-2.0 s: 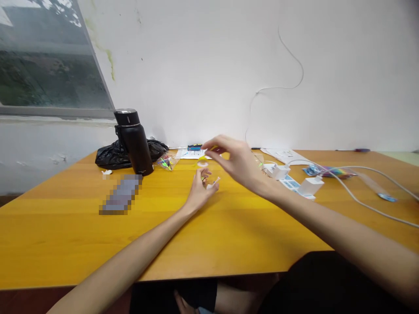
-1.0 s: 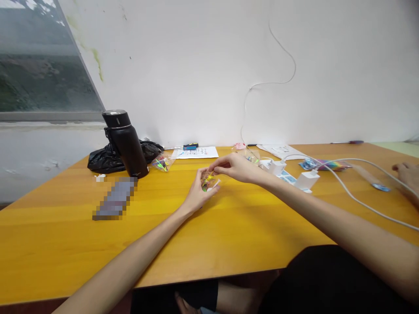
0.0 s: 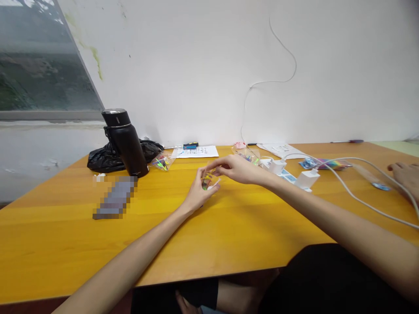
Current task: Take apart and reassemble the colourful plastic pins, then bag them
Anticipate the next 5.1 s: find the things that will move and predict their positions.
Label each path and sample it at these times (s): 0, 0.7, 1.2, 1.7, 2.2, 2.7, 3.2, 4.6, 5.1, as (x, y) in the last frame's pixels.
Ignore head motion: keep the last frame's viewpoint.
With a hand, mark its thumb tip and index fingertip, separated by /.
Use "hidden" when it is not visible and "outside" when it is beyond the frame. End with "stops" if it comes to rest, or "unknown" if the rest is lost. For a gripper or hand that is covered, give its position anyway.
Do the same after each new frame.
clear zip bag of colourful pins: (208, 181) (211, 193) (212, 191) (213, 190) (215, 191) (215, 192) (216, 190) (212, 185) (212, 191)
left hand: (220, 183)/(213, 173) (211, 175)/(220, 169) (215, 177)/(217, 170) (213, 173)/(213, 172) (213, 172)/(217, 174) (214, 175)/(217, 174) (214, 174)/(218, 173) (211, 172)/(216, 170) (211, 169)/(209, 169)
right hand: (220, 170)/(205, 171) (220, 167)/(219, 170) (222, 167)/(225, 172) (222, 166)/(224, 167) (225, 162)/(221, 169) (225, 162)/(220, 162) (228, 159)/(225, 156) (222, 159)/(221, 161) (219, 171)/(220, 172)

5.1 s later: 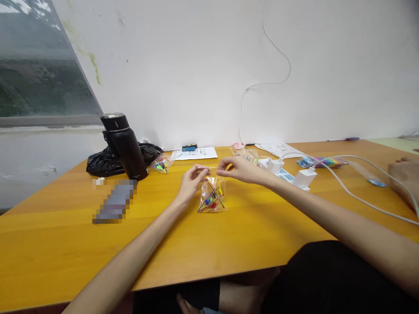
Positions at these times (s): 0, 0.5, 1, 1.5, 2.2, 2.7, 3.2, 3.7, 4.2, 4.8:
clear zip bag of colourful pins: (211, 192) (210, 190) (212, 190) (218, 182) (203, 162) (224, 157) (232, 162) stops
clear plastic zip bag: (161, 164) (161, 164) (161, 164) (161, 164) (161, 164) (161, 164) (161, 164) (161, 164) (162, 163) (177, 166)
left hand: (210, 171)/(207, 171) (206, 168)/(205, 166) (204, 166)/(205, 168) (209, 172)/(210, 165) (208, 172)/(209, 170) (197, 169)/(200, 169) (197, 170)/(201, 170) (189, 171)/(188, 166) (176, 176)/(169, 165) (176, 172)/(177, 173)
right hand: (217, 172)/(219, 173) (220, 166)/(222, 170) (221, 165)/(222, 169) (222, 153)/(223, 158) (208, 174)/(207, 174) (226, 164)/(225, 166) (233, 166)/(233, 167) (229, 166)/(232, 162) (219, 182)/(215, 180) (220, 188)/(216, 189)

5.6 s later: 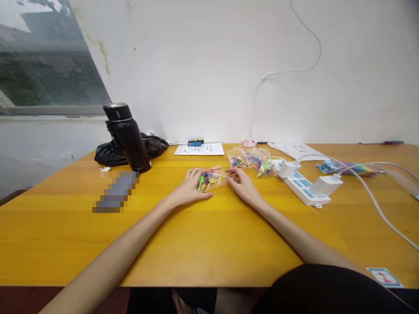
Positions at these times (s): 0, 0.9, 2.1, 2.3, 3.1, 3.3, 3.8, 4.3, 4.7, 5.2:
clear plastic zip bag: (211, 181) (213, 178) (210, 177) (208, 177) (207, 178) (207, 178) (206, 178) (185, 165) (197, 169) (186, 164)
bunch of colourful plastic pins: (206, 181) (209, 179) (211, 179) (209, 179) (209, 180) (211, 181) (217, 185) (223, 187) (223, 189) (225, 191)
left hand: (211, 193)/(212, 172) (207, 187)/(208, 168) (206, 169)/(202, 154) (206, 170)/(205, 157) (205, 172)/(206, 162) (205, 172)/(206, 163) (196, 167)/(198, 159) (174, 156)/(176, 149) (186, 160)/(191, 152) (177, 157)/(178, 151)
right hand: (227, 178)/(225, 174) (234, 177)/(229, 176) (222, 189)/(211, 178) (221, 188)/(212, 183) (220, 185)/(219, 187) (221, 185)/(220, 186) (226, 186)/(227, 187) (229, 187)/(231, 189) (224, 185)/(223, 184) (228, 177)/(228, 182)

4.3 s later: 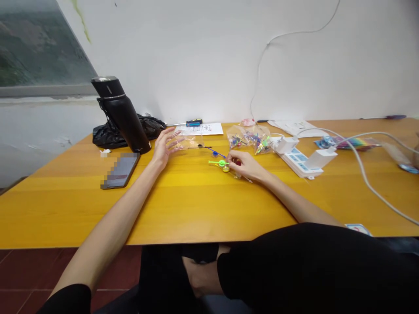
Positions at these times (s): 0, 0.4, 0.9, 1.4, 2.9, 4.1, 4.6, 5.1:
clear plastic zip bag: (185, 144) (197, 147) (186, 143) (177, 142) (171, 143) stops
black plastic pin stem: hidden hidden (218, 152) (219, 159) (220, 156) (217, 161) stops
left hand: (174, 136)/(175, 129) (186, 138)/(190, 131) (177, 137)/(177, 130) (175, 146)/(165, 131) (202, 246)/(219, 237) unknown
right hand: (229, 164)/(230, 166) (224, 162)/(223, 161) (228, 155)/(228, 159) (227, 159)/(227, 163) stops

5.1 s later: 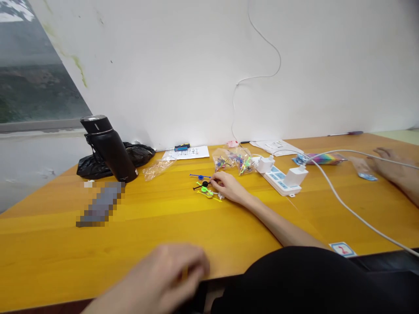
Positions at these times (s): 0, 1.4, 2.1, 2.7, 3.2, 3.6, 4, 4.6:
black plastic pin stem: (202, 185) (188, 171) (183, 168) (198, 180) (199, 183) (201, 183) (200, 189) (200, 190)
black round pin cap: (205, 184) (188, 171) (183, 168) (200, 180) (201, 184) (203, 183) (200, 190) (199, 191)
blue plastic pin: (200, 177) (198, 177) (193, 189) (191, 194) stops
right hand: (211, 182)/(211, 185) (205, 185)/(197, 185) (205, 187)/(201, 193) (205, 183)/(201, 176) (202, 185)/(201, 183) (204, 185)/(205, 185) (202, 191)/(205, 192) (202, 193)/(204, 195)

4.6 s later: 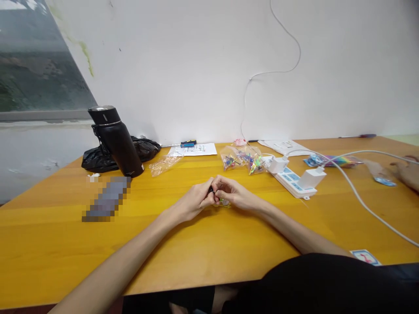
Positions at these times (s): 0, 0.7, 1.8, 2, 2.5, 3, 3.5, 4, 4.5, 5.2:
black plastic pin stem: (212, 188) (208, 179) (199, 174) stops
black round pin cap: (211, 189) (197, 179) (206, 178) (207, 178) (221, 176) (237, 179) hidden hidden hidden hidden
blue plastic pin: (202, 193) (202, 193) (202, 193) (202, 193) (202, 193) (206, 191) (205, 185) (205, 183) (210, 174) (213, 178)
left hand: (216, 196)/(215, 197) (206, 180)/(205, 182) (193, 170)/(194, 165) (210, 180)/(211, 177) (204, 175)/(210, 177) (206, 184)/(207, 184) (207, 184)/(205, 188) (211, 178)/(208, 182) (201, 175)/(208, 174) (217, 183)/(215, 178)
right hand: (217, 192)/(217, 193) (220, 178)/(214, 178) (220, 179)/(214, 177) (216, 185)/(210, 172) (219, 181)/(222, 174) (234, 175)/(238, 171) (230, 173)/(232, 173) (220, 182)/(213, 172) (218, 182)/(219, 186) (216, 187)/(215, 186)

